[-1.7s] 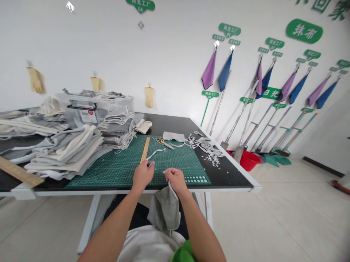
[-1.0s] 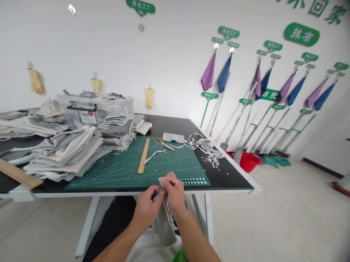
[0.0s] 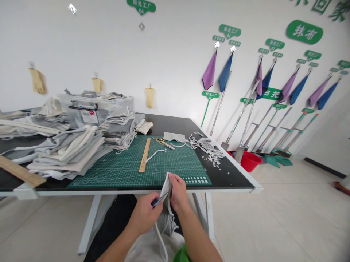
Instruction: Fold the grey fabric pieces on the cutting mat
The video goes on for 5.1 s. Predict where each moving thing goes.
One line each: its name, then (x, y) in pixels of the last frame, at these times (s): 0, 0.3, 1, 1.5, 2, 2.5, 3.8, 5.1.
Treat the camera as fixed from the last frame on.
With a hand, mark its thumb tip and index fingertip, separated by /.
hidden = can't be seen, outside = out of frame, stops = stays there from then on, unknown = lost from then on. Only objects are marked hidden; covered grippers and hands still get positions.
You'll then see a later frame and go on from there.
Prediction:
grey cloth with white edging: (166, 207) (168, 204) (177, 204) (169, 203) (160, 222) (158, 223) (160, 227) (169, 218)
blue thread snips: (159, 200) (162, 208) (156, 218) (124, 200) (147, 208) (146, 206) (147, 218) (126, 168)
left hand: (161, 201)/(159, 209) (161, 209)/(160, 216) (156, 222)/(157, 225) (133, 195)/(133, 193) (152, 205)/(155, 201) (155, 205)/(150, 200) (156, 212)/(156, 220) (123, 169)/(120, 172)
right hand: (171, 173)/(167, 177) (180, 169)/(177, 170) (210, 168)/(206, 166) (209, 176)/(205, 174) (167, 207)/(166, 190) (156, 214)/(157, 211) (159, 208)/(158, 213) (173, 194)/(171, 202)

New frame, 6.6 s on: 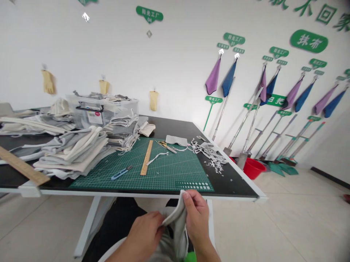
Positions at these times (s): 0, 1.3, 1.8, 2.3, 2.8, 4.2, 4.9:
grey cloth with white edging: (176, 227) (166, 216) (171, 222) (161, 226) (170, 225) (176, 215) (176, 208)
small white fabric scrap: hidden (186, 210) hidden hidden hidden (181, 172) (181, 172)
left hand: (161, 226)/(162, 230) (132, 199)/(131, 188) (166, 221)/(168, 207) unknown
right hand: (186, 192)/(183, 200) (203, 186)/(199, 192) (183, 189)/(182, 196) (186, 190)/(184, 197) (182, 193)/(181, 201) (212, 182)/(209, 183) (235, 183)/(234, 182)

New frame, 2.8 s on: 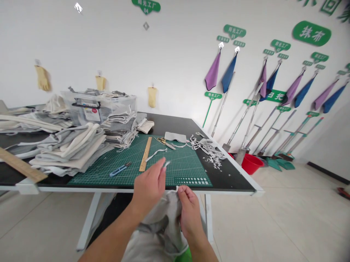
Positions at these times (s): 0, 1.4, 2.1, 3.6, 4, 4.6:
grey cloth with white edging: (167, 222) (173, 212) (174, 205) (162, 214) (157, 203) (157, 245)
right hand: (179, 190)/(178, 198) (209, 178)/(206, 180) (232, 179)/(230, 178) (216, 176)/(213, 181) (232, 184)/(229, 186) (189, 202)/(181, 203)

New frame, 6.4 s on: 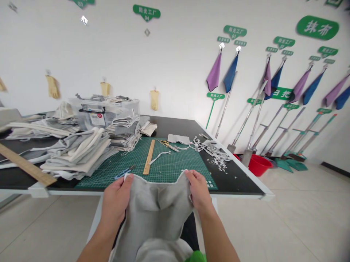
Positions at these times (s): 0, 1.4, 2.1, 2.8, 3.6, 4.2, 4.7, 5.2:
grey cloth with white edging: (156, 211) (160, 201) (168, 230) (172, 214) (179, 187) (183, 170) (184, 174) (186, 168)
left hand: (133, 175)/(135, 181) (161, 214)/(166, 188) (159, 216)/(171, 204) (146, 192)/(148, 196) (155, 160)/(161, 158) (163, 150)/(168, 151) (162, 153)/(169, 152) (166, 145)/(171, 143)
right hand: (186, 170)/(189, 179) (160, 204)/(160, 206) (177, 204)/(177, 209) (192, 188)/(194, 192) (209, 154)/(209, 159) (214, 143)/(214, 145) (217, 145)/(216, 149) (205, 140)/(206, 144)

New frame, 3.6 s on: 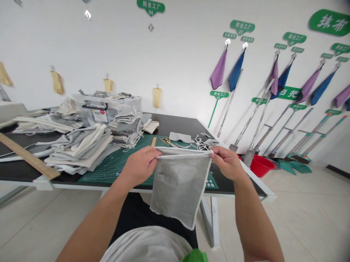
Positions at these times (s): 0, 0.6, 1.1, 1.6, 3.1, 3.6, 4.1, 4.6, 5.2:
grey cloth with white edging: (179, 186) (184, 169) (185, 173) (187, 166) (187, 174) (187, 176) (185, 170) stops
left hand: (156, 157)/(163, 156) (165, 148)/(170, 149) (164, 151)/(171, 150) (168, 143)/(173, 141) (174, 189)/(177, 186) (172, 195)/(176, 190) (171, 181)/(172, 179) (170, 190)/(174, 186) (173, 190)/(177, 186)
right hand: (211, 154)/(211, 158) (217, 142)/(216, 145) (220, 145)/(219, 148) (208, 140)/(209, 143) (209, 178)/(204, 177) (211, 184)/(206, 185) (205, 177)/(202, 177) (199, 175)/(196, 171) (170, 173)/(169, 166)

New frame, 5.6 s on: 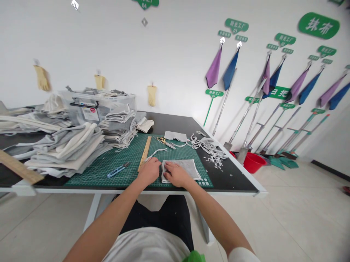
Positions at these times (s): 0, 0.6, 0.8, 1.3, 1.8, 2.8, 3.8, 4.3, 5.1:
grey cloth with white edging: (181, 170) (181, 171) (181, 171) (181, 171) (181, 170) (181, 171) (180, 168) (172, 165) (169, 166)
left hand: (158, 166)/(161, 166) (161, 165)/(164, 166) (162, 166)/(164, 165) (161, 167)/(164, 168) (163, 166)/(164, 165) (165, 169)/(168, 168) (169, 168)/(168, 162) (167, 169)/(168, 164) (169, 191)/(173, 184)
right hand: (165, 174)/(163, 167) (165, 174)/(163, 167) (165, 174)/(163, 167) (165, 174)/(163, 168) (166, 173)/(165, 171) (165, 178)/(165, 173) (179, 187)/(171, 188) (192, 175)/(184, 171) (178, 178)/(176, 174)

